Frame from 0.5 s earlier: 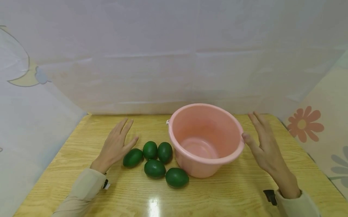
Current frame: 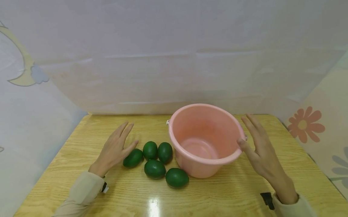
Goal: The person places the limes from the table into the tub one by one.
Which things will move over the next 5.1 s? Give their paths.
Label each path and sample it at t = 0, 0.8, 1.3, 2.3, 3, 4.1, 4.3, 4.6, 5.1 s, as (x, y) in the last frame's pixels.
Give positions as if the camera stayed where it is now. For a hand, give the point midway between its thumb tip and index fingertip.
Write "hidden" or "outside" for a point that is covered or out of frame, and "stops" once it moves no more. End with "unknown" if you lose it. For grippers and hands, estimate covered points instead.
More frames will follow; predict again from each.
green lime: (133, 158) (133, 158) (133, 158) (133, 158) (134, 156) (133, 154) (133, 152) (135, 149) (139, 143)
left hand: (138, 133) (137, 135) (138, 139) (143, 150) (142, 156) (141, 153) (141, 151) (143, 148) (147, 143)
right hand: (245, 129) (235, 134) stops

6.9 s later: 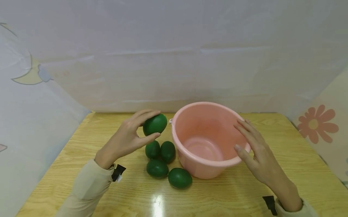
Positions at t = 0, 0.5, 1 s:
green lime: (155, 125) (166, 121) (180, 119)
left hand: (163, 125) (175, 120) (190, 118)

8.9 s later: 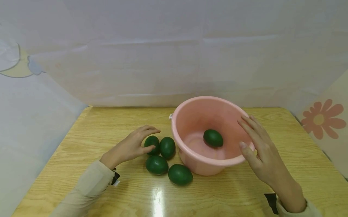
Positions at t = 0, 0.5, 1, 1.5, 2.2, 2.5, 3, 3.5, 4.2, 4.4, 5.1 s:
green lime: (152, 145) (152, 145) (152, 145) (151, 146) (152, 146) (151, 145) (150, 141) (148, 138) (150, 133) (149, 131) (152, 123)
left hand: (161, 140) (160, 142) (159, 144) (158, 146) (158, 147) (158, 146) (156, 142) (155, 138) (156, 132) (157, 130) (159, 123)

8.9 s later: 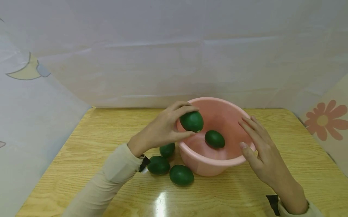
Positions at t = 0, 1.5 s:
green lime: (191, 121) (197, 128)
left hand: (201, 123) (207, 131)

